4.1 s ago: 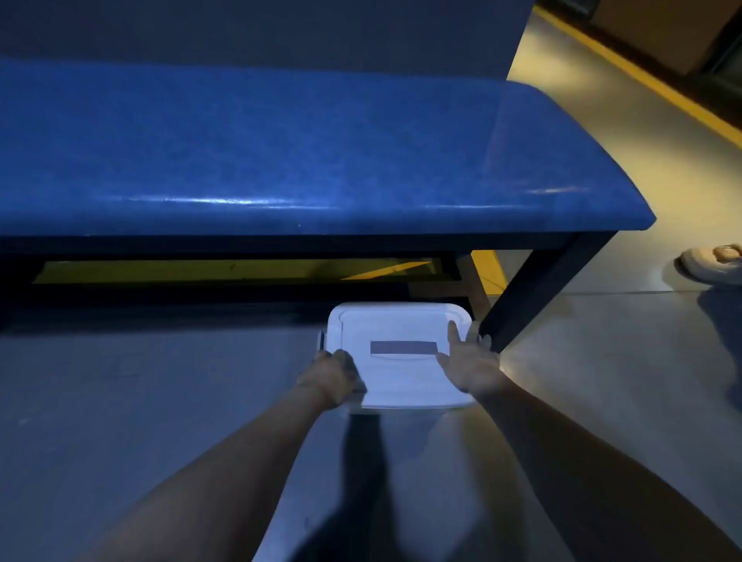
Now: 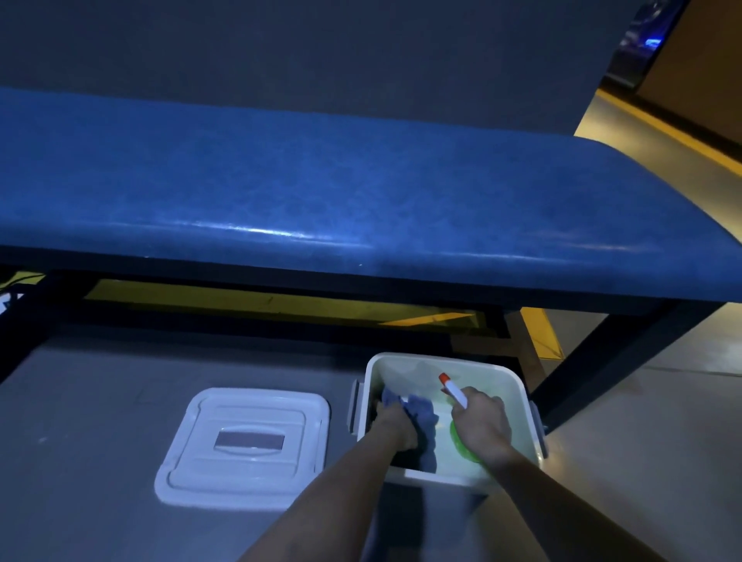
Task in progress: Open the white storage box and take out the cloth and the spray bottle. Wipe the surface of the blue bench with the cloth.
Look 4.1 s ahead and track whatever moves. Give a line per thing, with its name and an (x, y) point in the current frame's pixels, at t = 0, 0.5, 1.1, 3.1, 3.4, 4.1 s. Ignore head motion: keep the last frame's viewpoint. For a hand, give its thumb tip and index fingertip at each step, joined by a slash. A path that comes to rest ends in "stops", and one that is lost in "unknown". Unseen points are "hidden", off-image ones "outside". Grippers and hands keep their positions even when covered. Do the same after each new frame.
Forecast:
blue-purple cloth: (415, 426) (423, 420) (248, 428) (317, 402) (352, 358) (555, 102)
green spray bottle: (465, 426) (472, 429) (462, 430) (240, 445) (238, 439) hidden
left hand: (411, 424)/(399, 402) (415, 416)/(412, 410) (249, 430)/(253, 390) (269, 422)/(219, 400) (238, 420)/(212, 379) (266, 183)/(262, 206)
right hand: (461, 399)/(459, 393) (477, 412)/(478, 409) (467, 410)/(477, 416) (308, 381)/(298, 385) unknown

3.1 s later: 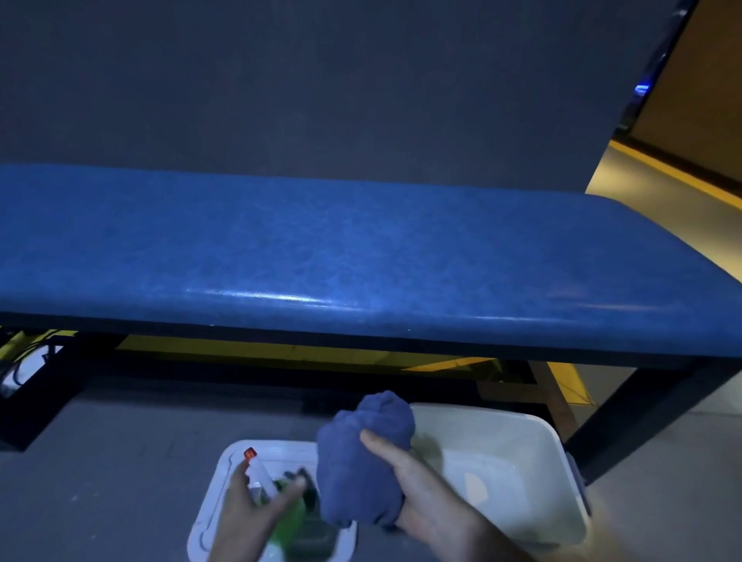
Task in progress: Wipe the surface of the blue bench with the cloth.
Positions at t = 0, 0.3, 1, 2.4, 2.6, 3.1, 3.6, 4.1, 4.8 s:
blue-purple cloth: (363, 461) (404, 419) (600, 216) (524, 237) (457, 249) (659, 249) (641, 211) (549, 215) (404, 202)
green spray bottle: (278, 504) (271, 497) hidden hidden hidden hidden hidden (277, 405) hidden
left hand: (317, 483)/(262, 457) (277, 477)/(250, 434) (344, 272)/(330, 285) (352, 288)/(321, 274) (353, 286)/(324, 273) (351, 287)/(324, 274) (352, 284)/(330, 260) (346, 300)/(340, 228) (350, 296)/(342, 234)

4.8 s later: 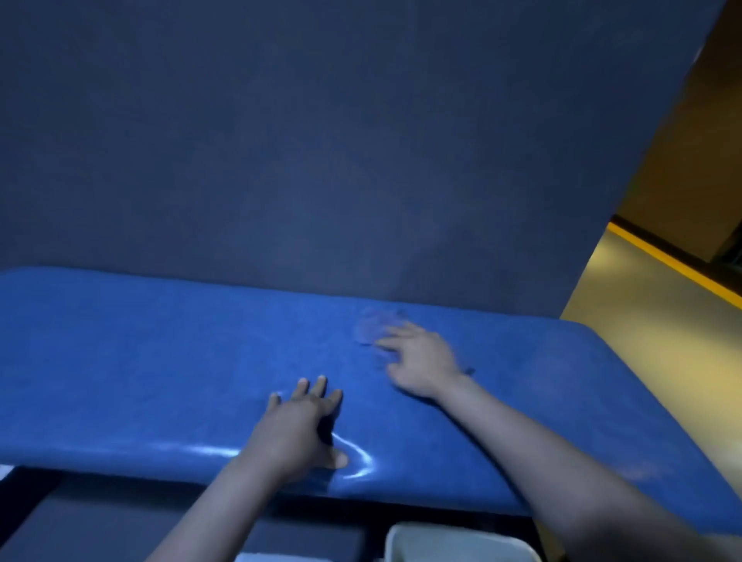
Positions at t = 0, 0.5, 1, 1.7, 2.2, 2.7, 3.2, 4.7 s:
blue-purple cloth: (400, 342) (249, 329) (406, 393) (325, 379) (230, 354) (71, 335) (156, 289) (39, 395)
left hand: (348, 456)/(342, 380) (169, 396)/(155, 386) (162, 396)/(153, 375) (106, 362)/(117, 331) (53, 359)/(69, 331) outside/(14, 318) outside/(14, 331) outside
right hand: (390, 362)/(375, 342) (201, 353)/(212, 337) (356, 405)/(384, 381) (275, 381)/(310, 361) (193, 368)/(216, 351) (18, 369)/(43, 353) (118, 300)/(133, 287) outside/(23, 393)

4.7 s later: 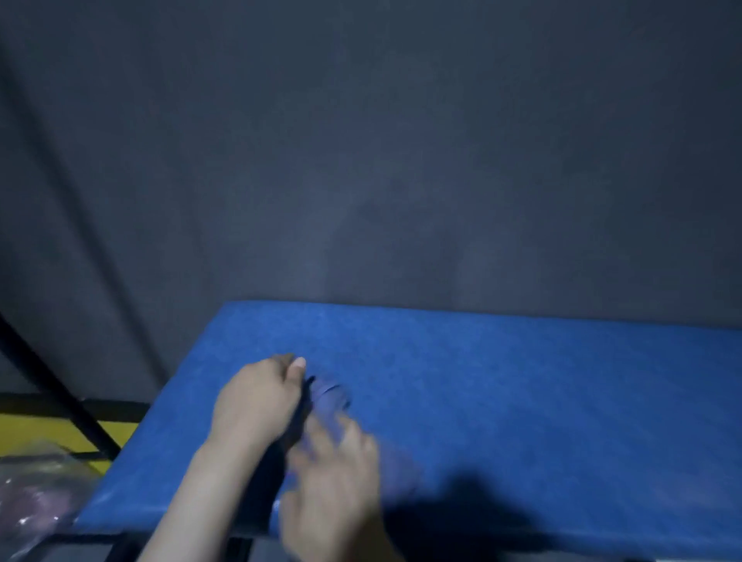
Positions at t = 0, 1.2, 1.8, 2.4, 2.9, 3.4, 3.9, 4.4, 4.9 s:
blue-purple cloth: (345, 452) (355, 324) (225, 363) (385, 455) (321, 382) (603, 368) (613, 340) (557, 341) (654, 347)
left hand: (299, 359)/(299, 380) (194, 428)/(183, 384) (145, 364)/(149, 363) (233, 407)/(219, 385) (291, 413)/(271, 381) (485, 437)/(442, 383) (530, 449)/(467, 388) (603, 448)/(528, 386) (601, 446)/(526, 383)
right hand: (322, 482)/(320, 448) (333, 336)/(339, 306) (167, 392)/(163, 386) (425, 482)/(393, 443) (316, 399)/(302, 372) (581, 375)/(575, 355) (607, 344)/(592, 326) (553, 347)/(532, 330) (639, 351)/(622, 330)

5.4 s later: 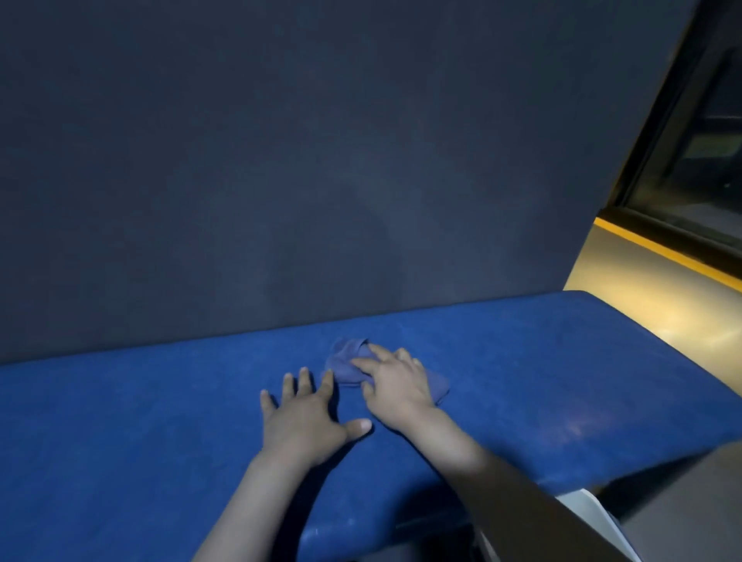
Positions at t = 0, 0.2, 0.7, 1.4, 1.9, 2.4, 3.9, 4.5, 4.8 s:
blue-purple cloth: (377, 371) (396, 379) (523, 443) (591, 376) (557, 333) (646, 312) outside outside outside
left hand: (369, 419)/(326, 366) (380, 423)/(342, 368) (387, 393)/(384, 378) (490, 390)/(456, 365) (523, 394)/(485, 353) (524, 395)/(492, 352) (484, 437)/(470, 461) (516, 513)/(493, 501) (510, 533)/(478, 525)
right hand: (366, 375)/(350, 357) (376, 379)/(363, 358) (450, 462)/(434, 428) (509, 375)/(483, 356) (491, 337)/(466, 326) (613, 314)/(598, 301) (542, 536)/(486, 492) outside outside

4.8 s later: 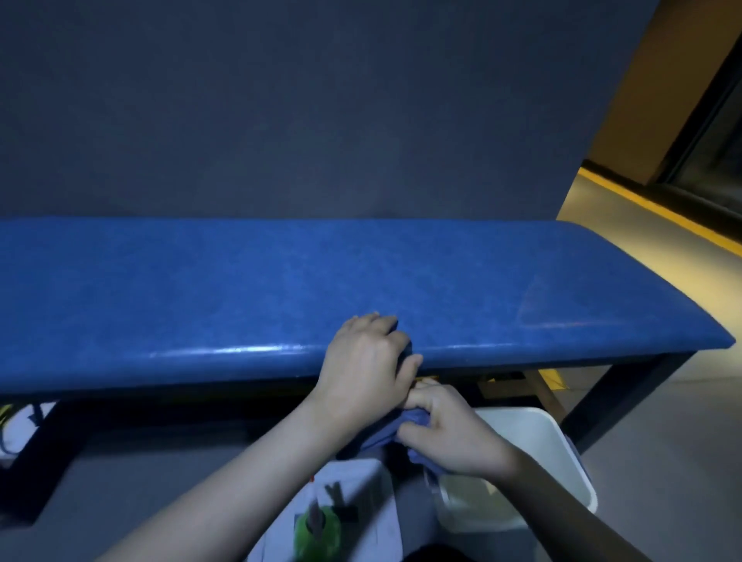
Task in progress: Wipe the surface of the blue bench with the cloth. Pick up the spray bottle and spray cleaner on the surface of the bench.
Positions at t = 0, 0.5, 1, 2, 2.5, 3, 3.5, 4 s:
blue-purple cloth: (400, 432) (392, 485) (378, 472) (382, 462) stops
green spray bottle: (317, 527) (317, 527) (327, 540) (327, 519) (301, 409) (326, 181) (342, 88) (486, 251)
left hand: (416, 359)/(396, 363) (399, 451)/(399, 443) (346, 504)/(334, 494) (316, 511)/(337, 511) (342, 338)/(377, 337) (378, 154)/(397, 120) (346, 179)/(327, 170) (352, 264)/(331, 258)
right hand: (402, 426)/(398, 433) (386, 448)/(377, 445) (372, 477)/(366, 457) (372, 486)/(350, 470) (403, 351)/(361, 333) (327, 219)/(345, 207) (374, 217)/(373, 131) (470, 272)/(463, 222)

